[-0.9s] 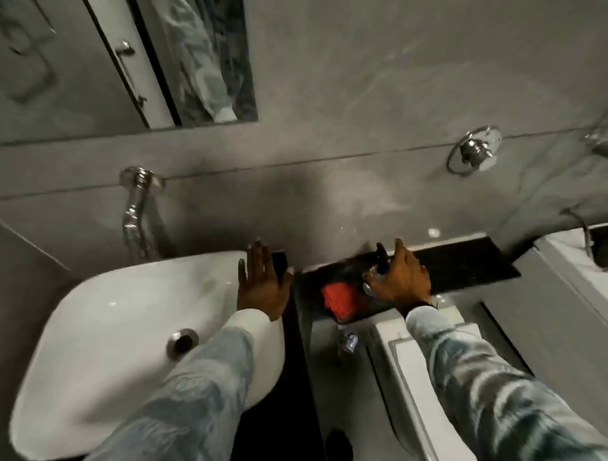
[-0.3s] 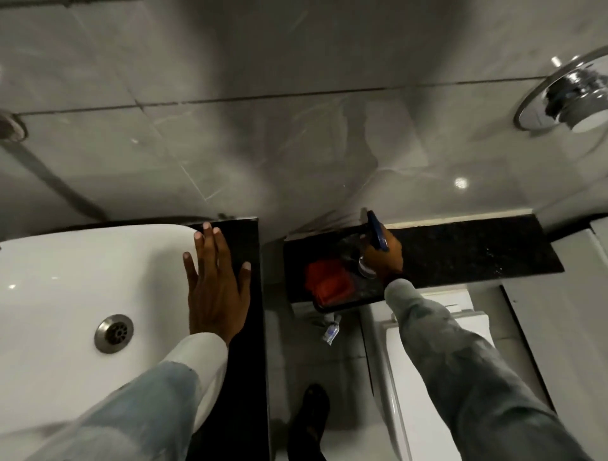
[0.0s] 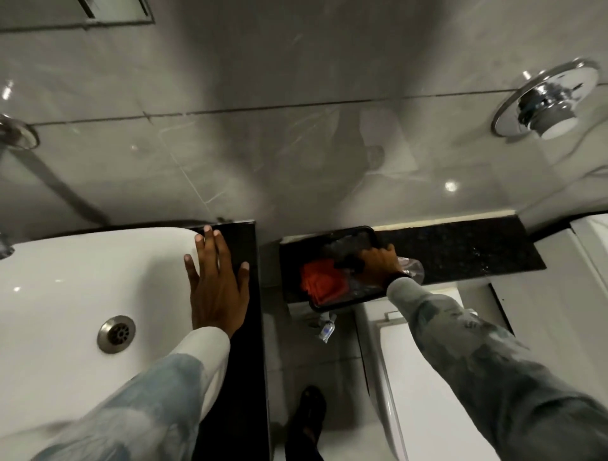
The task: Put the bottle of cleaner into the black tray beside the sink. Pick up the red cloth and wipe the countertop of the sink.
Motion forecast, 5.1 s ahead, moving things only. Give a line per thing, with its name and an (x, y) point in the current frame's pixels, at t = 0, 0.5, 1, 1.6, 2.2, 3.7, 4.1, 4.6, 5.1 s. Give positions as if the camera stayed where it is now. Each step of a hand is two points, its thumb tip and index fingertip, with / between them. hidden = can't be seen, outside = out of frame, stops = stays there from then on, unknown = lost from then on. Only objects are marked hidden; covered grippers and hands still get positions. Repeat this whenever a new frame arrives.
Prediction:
clear spray bottle with blue trigger: (385, 266) (368, 267) (366, 250) stops
red cloth: (324, 280) (324, 280) (324, 280) (330, 281) (321, 365) outside outside outside outside
left hand: (242, 264)/(215, 234) (242, 263)/(216, 235) (242, 262)/(222, 232) (320, 272)/(315, 264) (307, 364)/(298, 351) outside outside outside outside
right hand: (349, 271)/(356, 262) (354, 268)/(364, 268) (359, 247)/(372, 245) (332, 292)/(330, 293) (337, 361)/(345, 376) (99, 430)/(118, 357) (18, 459)/(73, 370) (17, 457)/(73, 369) (28, 459)/(83, 375)

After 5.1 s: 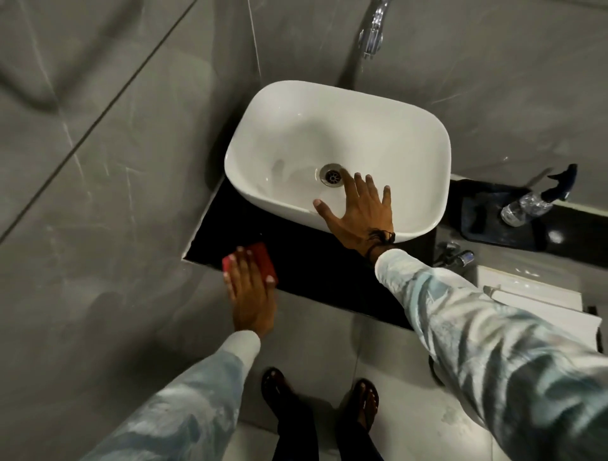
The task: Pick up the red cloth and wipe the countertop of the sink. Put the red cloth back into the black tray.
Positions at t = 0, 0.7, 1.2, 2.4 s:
red cloth: (251, 265) (333, 300) (405, 315) (497, 204)
left hand: (266, 278)/(246, 256) (320, 305)/(303, 307) (396, 312)/(381, 313) (480, 188)/(472, 180)
right hand: (319, 201)/(346, 173) (349, 289)/(353, 268) (428, 319)/(430, 317) (522, 210)/(512, 212)

